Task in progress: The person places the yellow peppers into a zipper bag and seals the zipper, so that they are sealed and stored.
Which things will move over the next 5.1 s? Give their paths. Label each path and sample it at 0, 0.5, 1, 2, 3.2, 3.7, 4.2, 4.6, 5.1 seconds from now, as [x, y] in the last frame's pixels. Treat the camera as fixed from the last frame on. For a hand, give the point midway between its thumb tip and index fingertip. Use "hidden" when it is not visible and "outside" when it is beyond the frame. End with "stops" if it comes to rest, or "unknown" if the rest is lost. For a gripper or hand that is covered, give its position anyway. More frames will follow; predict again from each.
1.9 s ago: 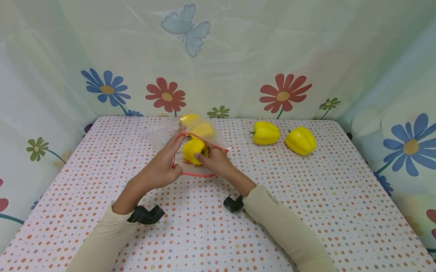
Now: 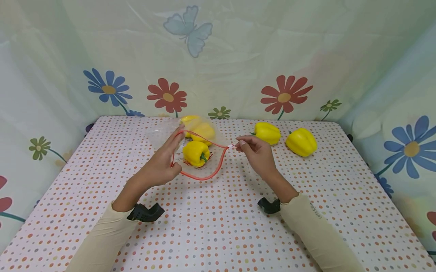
yellow bell pepper: [268, 134] [268, 134] [267, 134] [261, 134] [242, 132] [229, 144] [211, 159] [202, 161] [205, 157]
right hand: [249, 141] [274, 134] [283, 129] [280, 132] [262, 132] [250, 142] [231, 154] [221, 156] [224, 154]

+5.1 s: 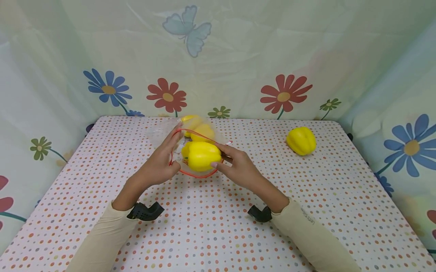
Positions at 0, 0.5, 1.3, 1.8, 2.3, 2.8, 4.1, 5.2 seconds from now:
yellow bell pepper: [204, 156] [208, 157] [198, 152] [199, 150] [199, 150] [196, 147] [195, 151] [195, 151]
right hand: [223, 154] [226, 154] [215, 154] [218, 152] [219, 151] [216, 148] [227, 153] [298, 136]

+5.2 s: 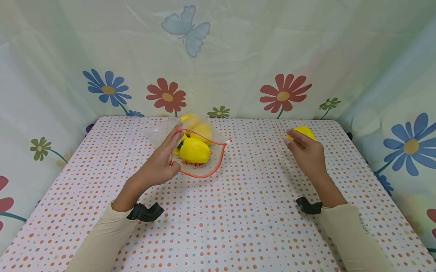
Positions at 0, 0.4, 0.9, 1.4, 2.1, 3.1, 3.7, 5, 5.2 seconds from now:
yellow bell pepper: [302, 137] [302, 137] [300, 140] [296, 139] [266, 136] [225, 159] [209, 165] [207, 158] [205, 157]
right hand: [297, 136] [321, 132] [320, 137] [316, 137] [286, 135] [243, 157] [226, 162] [223, 153] [221, 153]

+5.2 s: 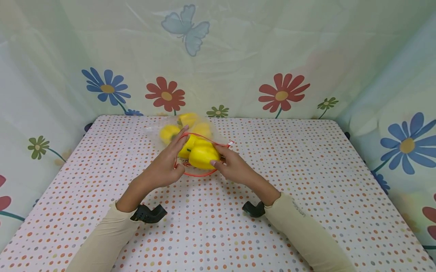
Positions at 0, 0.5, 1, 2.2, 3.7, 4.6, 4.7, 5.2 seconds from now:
clear zipper bag with red seal: [189, 144] [189, 144] [190, 143] [192, 143] [193, 144] [194, 141] [195, 140] [198, 135]
yellow bell pepper: [188, 145] [188, 145] [188, 145] [188, 145] [188, 145] [188, 145] [188, 145] [176, 136]
yellow bell pepper: [204, 156] [198, 153] [201, 150] [201, 149] [201, 149] [201, 149] [201, 149] [201, 137]
left hand: [195, 150] [195, 149] [196, 150] [199, 153] [206, 167] [192, 165] [190, 163] [177, 145]
right hand: [220, 152] [216, 150] [220, 149] [244, 146] [248, 136] [250, 135] [249, 135] [252, 130]

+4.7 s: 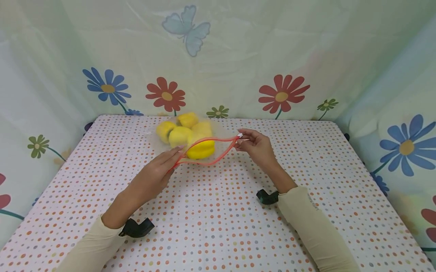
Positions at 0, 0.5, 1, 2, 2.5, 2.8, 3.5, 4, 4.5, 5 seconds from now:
clear zipper bag with red seal: [195, 141] [198, 135] [207, 138] [214, 157] [211, 160] [211, 159] [212, 158] stops
yellow bell pepper: [200, 147] [200, 137] [210, 127] [224, 144] [226, 152] [226, 152] [227, 151] [226, 146] stops
left hand: [189, 163] [177, 145] [172, 121] [220, 114] [272, 123] [274, 124] [270, 122] [254, 122] [236, 120] [223, 120]
right hand: [249, 136] [252, 131] [269, 112] [274, 116] [276, 121] [275, 122] [274, 125] [279, 124] [282, 125] [282, 126]

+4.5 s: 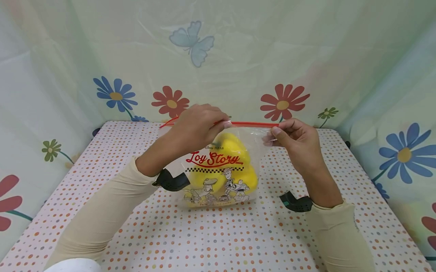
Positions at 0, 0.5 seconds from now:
left hand: [238, 126] [226, 126]

